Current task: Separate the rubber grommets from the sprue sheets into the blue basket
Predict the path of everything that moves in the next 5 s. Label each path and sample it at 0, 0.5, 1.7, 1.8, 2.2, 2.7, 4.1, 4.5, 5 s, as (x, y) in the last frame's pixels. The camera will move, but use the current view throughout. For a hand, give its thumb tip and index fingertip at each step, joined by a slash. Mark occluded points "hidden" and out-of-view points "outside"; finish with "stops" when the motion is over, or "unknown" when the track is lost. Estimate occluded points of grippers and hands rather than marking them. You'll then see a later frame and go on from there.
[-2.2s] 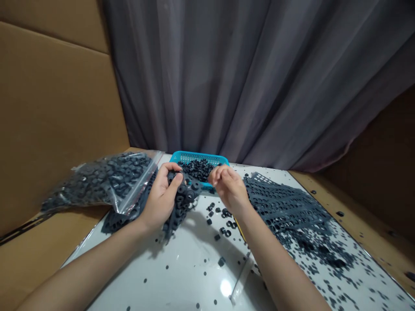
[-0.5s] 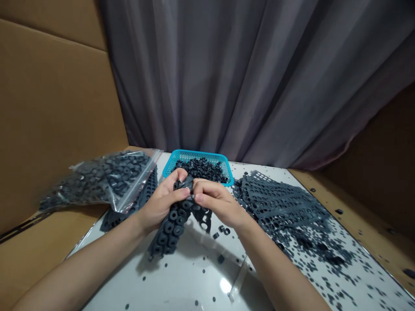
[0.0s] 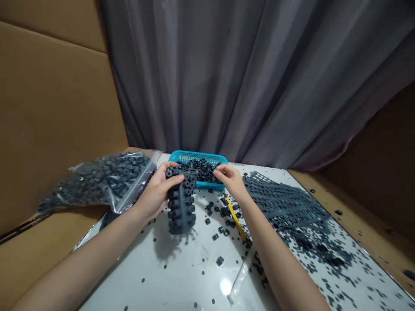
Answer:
black rubber grommet sprue sheet: (182, 199) (187, 200) (183, 177) (183, 186) (187, 185) (187, 185) (183, 184) stops
small black rubber grommet: hidden hidden (210, 185) (210, 185) (221, 176) hidden hidden hidden hidden
left hand: (185, 175)/(178, 167) (189, 182)/(183, 170) (185, 182)/(173, 160) (184, 180)/(173, 160) (188, 180)/(177, 164) (187, 180)/(178, 165) (184, 178)/(175, 161) stops
right hand: (214, 171)/(215, 174) (217, 177)/(215, 179) (213, 186)/(213, 188) (214, 186)/(213, 188) (212, 177)/(213, 178) (218, 178)/(217, 179) (218, 195)/(214, 197) (217, 198)/(214, 196) (211, 261)/(204, 231)

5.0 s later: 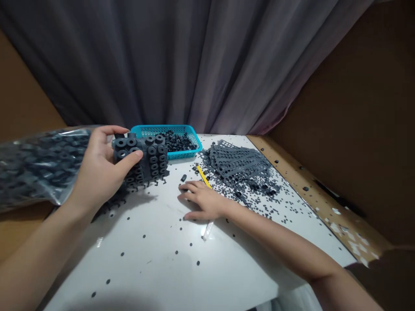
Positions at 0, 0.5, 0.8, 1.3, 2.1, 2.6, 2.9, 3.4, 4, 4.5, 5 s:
black rubber grommet sprue sheet: (143, 160) (144, 162) (144, 161) (144, 162) (135, 157) (138, 176) (138, 183) (136, 185) (134, 184) (152, 175) (166, 195)
small black rubber grommet: hidden hidden hidden hidden hidden hidden (199, 153) (189, 166) (192, 167) (206, 155) hidden
left hand: (144, 148)/(130, 131) (146, 150)/(132, 133) (145, 150)/(131, 132) (144, 151)/(130, 133) (134, 147)/(119, 129) unknown
right hand: (186, 219)/(178, 198) (205, 199)/(200, 202) (219, 173)/(215, 167) (187, 192)/(184, 191) (226, 171)/(220, 168) (205, 154)/(206, 155) (199, 152)/(201, 156) (192, 169)/(199, 163) (194, 173)/(197, 162) (202, 159)/(201, 154) (177, 180)/(185, 176)

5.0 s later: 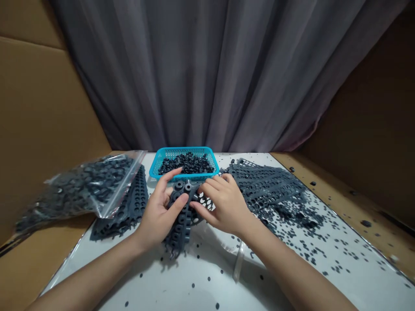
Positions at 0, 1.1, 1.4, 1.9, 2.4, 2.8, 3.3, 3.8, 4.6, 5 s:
black rubber grommet sprue sheet: (183, 216) (175, 192) (171, 194) (172, 187) (172, 187) (171, 186) (167, 190) (184, 176) (178, 177) (173, 194)
left hand: (187, 194)/(180, 170) (180, 169)/(173, 154) (176, 162)/(168, 157) (169, 157)/(161, 151) (182, 180)/(168, 151) (182, 194)/(177, 160) (170, 171)/(165, 152) (183, 178)/(175, 156) (180, 171)/(178, 156) (183, 172)/(180, 157)
right hand: (193, 202)/(201, 197) (180, 177)/(195, 185) (178, 172)/(187, 181) (208, 149)/(207, 157) (185, 187)/(191, 183) (185, 188)/(197, 197) (205, 153)/(208, 168) (199, 165)/(200, 165) (188, 174)/(193, 168) (181, 181)/(191, 185)

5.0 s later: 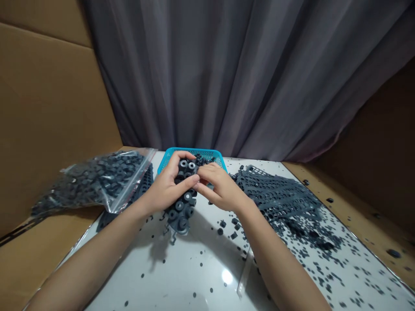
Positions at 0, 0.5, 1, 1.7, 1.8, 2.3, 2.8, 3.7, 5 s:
black rubber grommet sprue sheet: (184, 197) (175, 189) (173, 185) (184, 178) (194, 183) (191, 183) (185, 238) (186, 248) (188, 233)
left hand: (196, 175)/(193, 159) (181, 157)/(177, 152) (176, 154)/(170, 150) (187, 166)/(178, 151) (191, 169)/(182, 152) (196, 177)/(186, 153) (198, 223)/(192, 204) (194, 240)/(195, 227) (184, 225)/(176, 206)
right hand: (192, 184)/(202, 189) (218, 154)/(220, 170) (210, 173)/(209, 172) (211, 172)/(209, 161) (212, 169)/(210, 158) (203, 171)/(212, 173) (198, 221)/(210, 224) (195, 239)/(204, 256) (221, 204)/(218, 229)

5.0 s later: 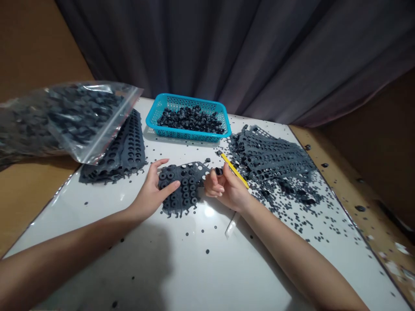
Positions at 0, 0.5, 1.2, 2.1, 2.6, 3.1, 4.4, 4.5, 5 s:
black rubber grommet sprue sheet: (182, 187) (185, 189) (184, 190) (186, 190) (187, 190) (189, 189) (187, 188) (187, 189) (185, 202)
small black rubber grommet: (219, 172) (214, 172) (208, 171) (217, 168) (214, 167) (218, 163) hidden hidden hidden
left hand: (178, 180)/(169, 161) (182, 189)/(173, 167) (185, 200)/(176, 164) (185, 192)/(180, 168) (185, 193)/(180, 170) (185, 192)/(180, 171) (188, 198)/(180, 170) (188, 202)/(183, 174) (192, 193)/(190, 182)
right hand: (224, 161)/(216, 186) (205, 181)/(195, 185) (208, 165)/(196, 166) (222, 156)/(202, 163) (215, 163)/(206, 158) (220, 158)/(217, 161) (184, 214)/(195, 206) (184, 212)/(196, 209) (194, 194)/(201, 202)

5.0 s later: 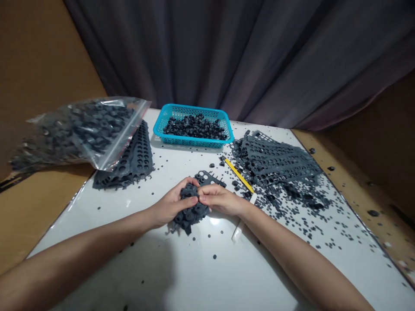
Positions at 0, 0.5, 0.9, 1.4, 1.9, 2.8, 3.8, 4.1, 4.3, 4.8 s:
black rubber grommet sprue sheet: (191, 206) (191, 209) (189, 201) (193, 195) (193, 196) (192, 197) (198, 203) (198, 200) (198, 201) (195, 196)
left hand: (198, 197)/(196, 187) (193, 204)/(192, 196) (188, 188)/(188, 177) (195, 194)/(187, 174) (194, 198)/(191, 179) (186, 195)/(190, 181) (199, 202)/(202, 186) (197, 200)/(199, 185) (197, 200)/(197, 190) (194, 191)/(192, 177)
right hand: (200, 198)/(207, 206) (208, 200)/(209, 205) (226, 177)/(223, 192) (230, 169)/(217, 189) (203, 198)/(209, 193) (214, 185)/(222, 195) (199, 201)/(208, 210) (201, 195)/(208, 202) (205, 192)/(212, 199) (201, 199)/(208, 199)

